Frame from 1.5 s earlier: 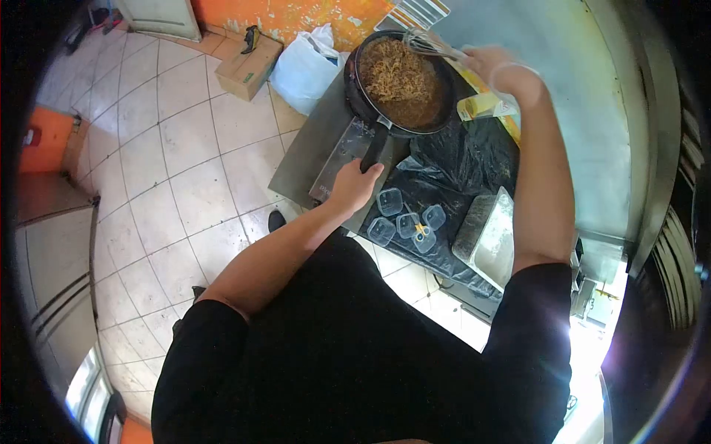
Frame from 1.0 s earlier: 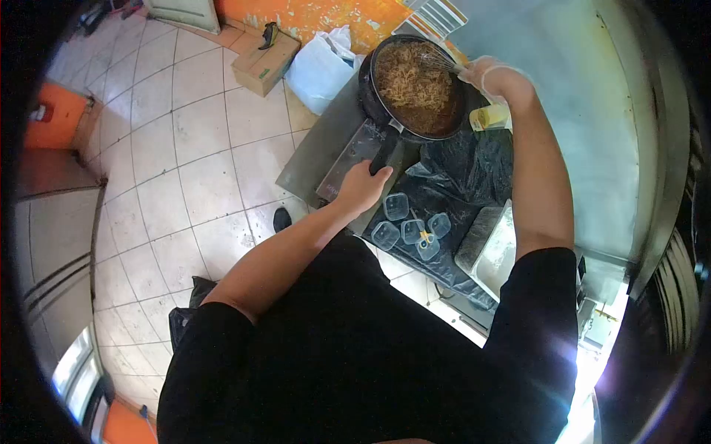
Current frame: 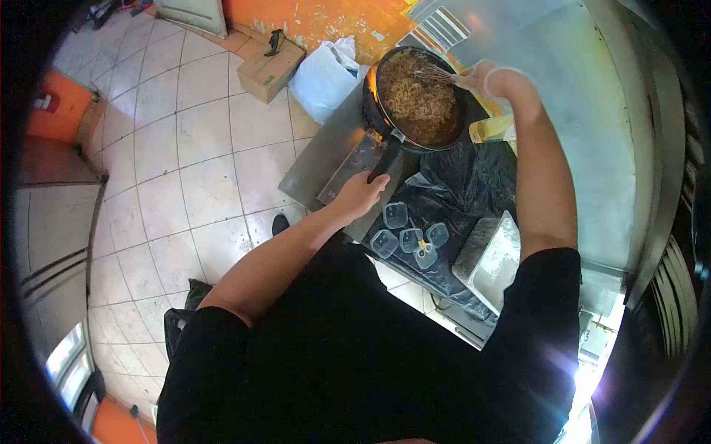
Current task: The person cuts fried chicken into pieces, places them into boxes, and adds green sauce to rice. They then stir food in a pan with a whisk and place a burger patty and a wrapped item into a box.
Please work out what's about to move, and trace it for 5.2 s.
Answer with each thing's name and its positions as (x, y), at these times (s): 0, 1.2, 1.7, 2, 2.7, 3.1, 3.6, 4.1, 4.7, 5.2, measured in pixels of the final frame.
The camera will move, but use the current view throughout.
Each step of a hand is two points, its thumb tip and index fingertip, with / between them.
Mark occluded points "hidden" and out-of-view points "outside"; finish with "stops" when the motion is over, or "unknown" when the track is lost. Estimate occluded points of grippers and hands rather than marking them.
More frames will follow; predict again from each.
metal wire whisk: (442, 75) (469, 116) (478, 106) (475, 106) (446, 123) (465, 120) (458, 123) (453, 128) (425, 89) (434, 86)
left hand: (388, 174)/(381, 187) (385, 176)/(377, 191) (387, 175)/(379, 187) (385, 176)/(379, 192) (379, 178)/(374, 197) (372, 243)/(359, 243) (289, 255)/(279, 255) (245, 344)/(246, 340) (244, 346)/(249, 341) (328, 173)/(322, 175)
right hand: (457, 74)/(465, 74) (498, 133)/(487, 125) (506, 117)/(502, 116) (496, 121)/(493, 114) (469, 136)/(467, 126) (493, 136)/(487, 130) (492, 138)/(489, 133) (479, 147)/(484, 142) (453, 101)/(447, 87) (456, 103)/(459, 93)

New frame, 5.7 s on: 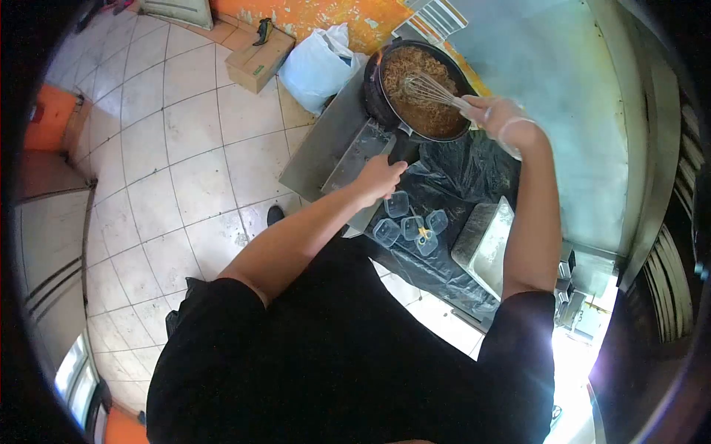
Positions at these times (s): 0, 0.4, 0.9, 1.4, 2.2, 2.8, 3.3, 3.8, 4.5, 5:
metal wire whisk: (439, 94) (436, 96) (429, 85) (454, 89) (473, 109) (463, 190) (457, 199) (452, 190) hidden hidden
left hand: (407, 162)/(399, 169) (407, 164)/(401, 171) (401, 169)/(396, 184) (408, 168)/(398, 177) (390, 164)/(381, 174) (319, 219)/(316, 220) (215, 226)/(213, 225) (324, 268)/(324, 268) (460, 355)/(458, 352) (468, 367)/(467, 364)
right hand: (467, 108)/(465, 96) (463, 114)/(461, 99) (455, 100)/(459, 88) (482, 115)/(479, 98) (494, 157)/(499, 141) (472, 215)/(479, 206) (449, 256)/(456, 246) (268, 378)/(265, 377) (399, 387)/(394, 384) (423, 371)/(417, 368)

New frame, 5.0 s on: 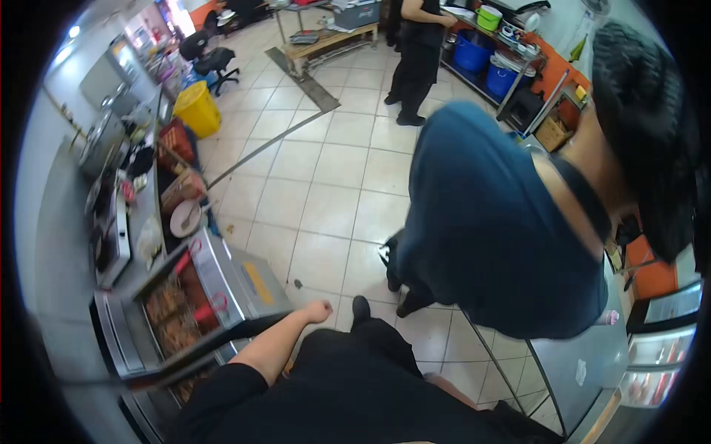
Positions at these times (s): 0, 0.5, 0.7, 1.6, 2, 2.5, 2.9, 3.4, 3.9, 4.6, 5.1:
left hand: (330, 307)/(329, 308) (263, 68)/(273, 73) (215, 0)/outside outside outside outside outside (258, 11)/(257, 13) outside outside outside
right hand: (419, 380)/(421, 375) (374, 244)/(379, 247) (375, 208)/(379, 213) (274, 46)/(278, 48) (280, 47)/(282, 51) (258, 10)/(260, 12) (271, 8)/(270, 10) outside outside outside outside

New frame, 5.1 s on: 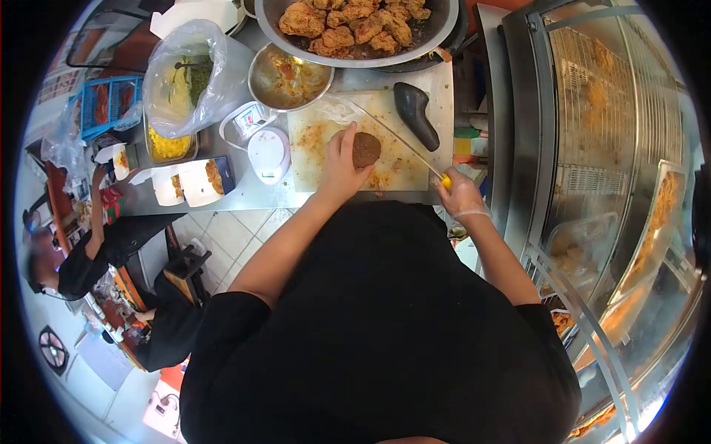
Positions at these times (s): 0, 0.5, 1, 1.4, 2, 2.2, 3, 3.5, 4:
yellow-handled knife: (409, 147) (405, 153) (407, 150) (398, 156) (378, 152) (380, 150) (380, 156) stops
left hand: (371, 164)/(351, 120) (366, 166)/(355, 123) (366, 161)/(331, 123) (361, 162)/(325, 128) (341, 155)/(339, 128) (343, 155)/(339, 130) (339, 158)/(337, 132) stops
right hand: (436, 178)/(447, 174) (424, 175)/(434, 176) (428, 180)/(437, 181) (424, 180)/(435, 183) (402, 165)/(419, 171) (402, 163)/(421, 169) (401, 167)/(421, 174) (399, 170)/(418, 181) (399, 173)/(418, 184)

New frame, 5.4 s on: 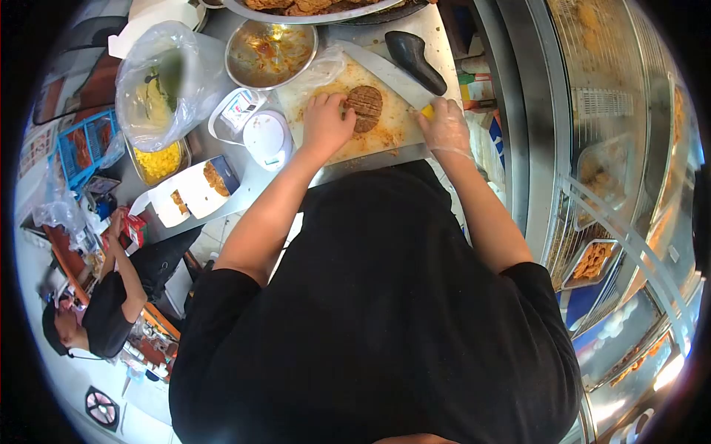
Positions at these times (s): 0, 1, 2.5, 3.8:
left hand: (351, 107)/(344, 95) (346, 109)/(341, 103) (344, 111)/(341, 108) (337, 143)/(340, 117)
right hand: (422, 110)/(438, 102) (374, 114)/(382, 111) (372, 112)/(379, 106) (399, 115)/(399, 107)

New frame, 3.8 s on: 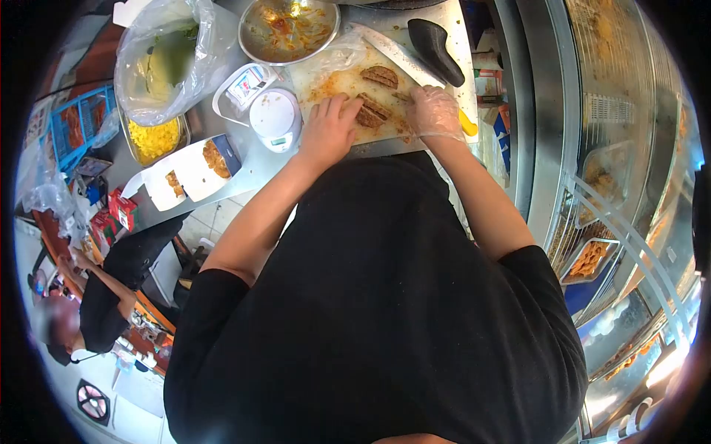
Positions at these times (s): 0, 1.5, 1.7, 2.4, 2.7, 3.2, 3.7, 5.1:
left hand: (352, 126)/(358, 99) (352, 128)/(333, 95) (354, 130)/(336, 98) (323, 139)/(319, 132) (304, 145)/(304, 135) (252, 210)/(265, 204) (266, 174)/(275, 174) unknown
right hand: (416, 102)/(416, 95) (477, 19)/(474, 20) outside (453, 71)/(443, 53) (348, 94)/(364, 59) (386, 110)/(391, 103) (396, 227)/(401, 227) (558, 433)/(564, 428)

